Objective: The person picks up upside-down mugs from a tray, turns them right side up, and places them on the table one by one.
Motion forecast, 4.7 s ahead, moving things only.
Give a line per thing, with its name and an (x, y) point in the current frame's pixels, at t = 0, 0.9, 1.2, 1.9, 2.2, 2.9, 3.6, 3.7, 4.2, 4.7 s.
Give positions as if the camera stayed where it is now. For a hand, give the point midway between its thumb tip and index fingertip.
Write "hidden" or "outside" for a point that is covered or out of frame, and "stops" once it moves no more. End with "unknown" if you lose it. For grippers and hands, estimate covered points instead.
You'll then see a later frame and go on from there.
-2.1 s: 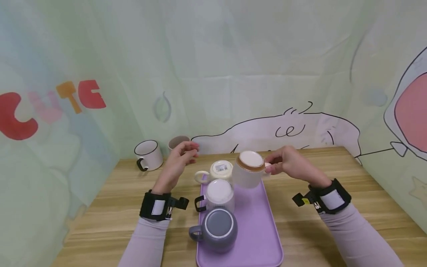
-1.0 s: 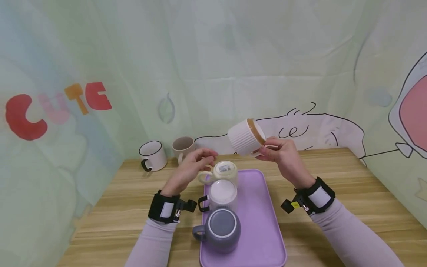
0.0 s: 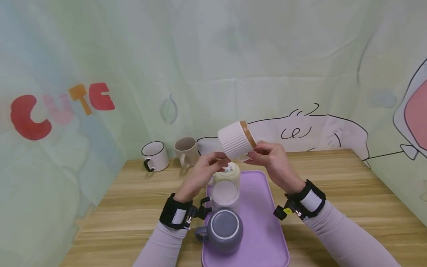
white ribbed mug with brown base: (236, 139) (237, 139) (239, 140) (243, 142) (241, 143) (231, 138) (220, 131) (219, 131) (215, 130) (214, 134)
left hand: (221, 159) (223, 156) (223, 155) (221, 156) (218, 154) (209, 149) (200, 145) stops
right hand: (237, 152) (232, 158) (232, 158) (235, 162) (234, 162) (242, 160) (258, 177) (259, 180) (258, 188) (261, 189)

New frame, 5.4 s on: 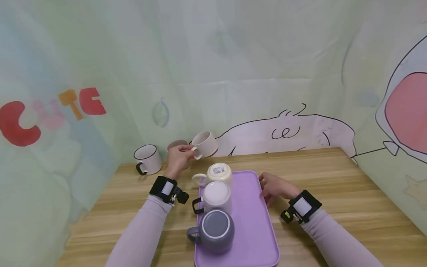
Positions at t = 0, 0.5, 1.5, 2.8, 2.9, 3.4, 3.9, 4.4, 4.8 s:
white ribbed mug with brown base: (205, 145) (208, 152) (211, 155) stops
left hand: (187, 150) (190, 157) (199, 162) (194, 170) (196, 174) (199, 177) (198, 178) (199, 177) (193, 174)

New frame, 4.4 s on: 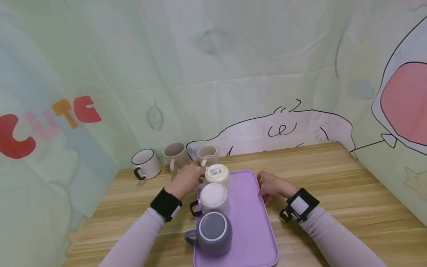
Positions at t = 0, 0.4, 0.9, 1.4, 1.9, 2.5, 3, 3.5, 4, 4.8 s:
cream mug with ring handle: (217, 175) (216, 173) (214, 167) (209, 159) (203, 151) (192, 144) (187, 139) (185, 135) (184, 136) (190, 137)
left hand: (196, 179) (191, 176) (192, 170) (189, 165) (188, 162) (186, 158) (184, 157) (185, 155) (185, 155) (190, 157)
right hand: (249, 187) (249, 187) (249, 187) (248, 187) (248, 187) (248, 187) (248, 188) (248, 188) (248, 185) (206, 157)

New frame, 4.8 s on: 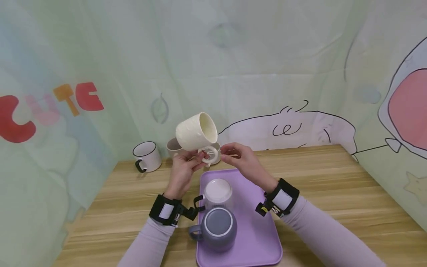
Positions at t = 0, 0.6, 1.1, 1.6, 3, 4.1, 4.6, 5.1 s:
cream mug with ring handle: (197, 132) (203, 134) (209, 138) (208, 138) (209, 138) (231, 132) (239, 139) (241, 145)
left hand: (196, 152) (201, 155) (204, 159) (204, 160) (204, 162) (194, 200) stops
right hand: (213, 153) (209, 155) (211, 160) (213, 159) (215, 160) (232, 152) (239, 156) (240, 158)

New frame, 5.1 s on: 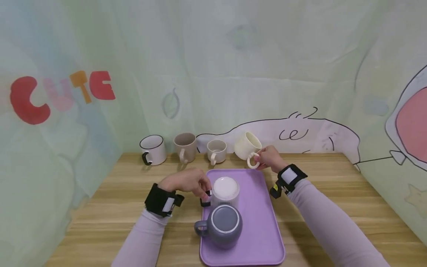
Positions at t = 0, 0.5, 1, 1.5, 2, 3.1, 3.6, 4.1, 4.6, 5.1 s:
cream mug with ring handle: (248, 146) (239, 150) (235, 152) (235, 154) (236, 151) (237, 150) (237, 150) (236, 150) (247, 141) (247, 141)
right hand: (246, 158) (245, 158) (239, 162) (236, 165) (236, 161) (234, 160) (235, 161) (235, 160) (239, 156) (245, 149)

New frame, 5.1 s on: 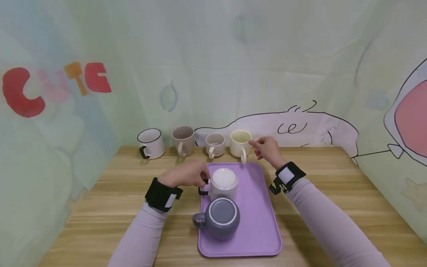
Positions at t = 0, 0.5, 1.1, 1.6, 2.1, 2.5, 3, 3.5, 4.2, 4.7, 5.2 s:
white ribbed mug with angular black handle: (223, 184) (227, 177) (231, 157) (227, 134) (224, 126) (227, 127) (219, 130) (221, 132) (230, 127) (241, 121) (258, 119)
left hand: (197, 184) (202, 174) (207, 160) (205, 147) (205, 143) (210, 145) (212, 151) (213, 156) (205, 179) (196, 206) (193, 217)
right hand: (243, 144) (246, 141) (247, 138) (240, 139) (222, 150) (220, 147) (224, 144) (226, 145) (233, 143) (243, 137) (258, 133)

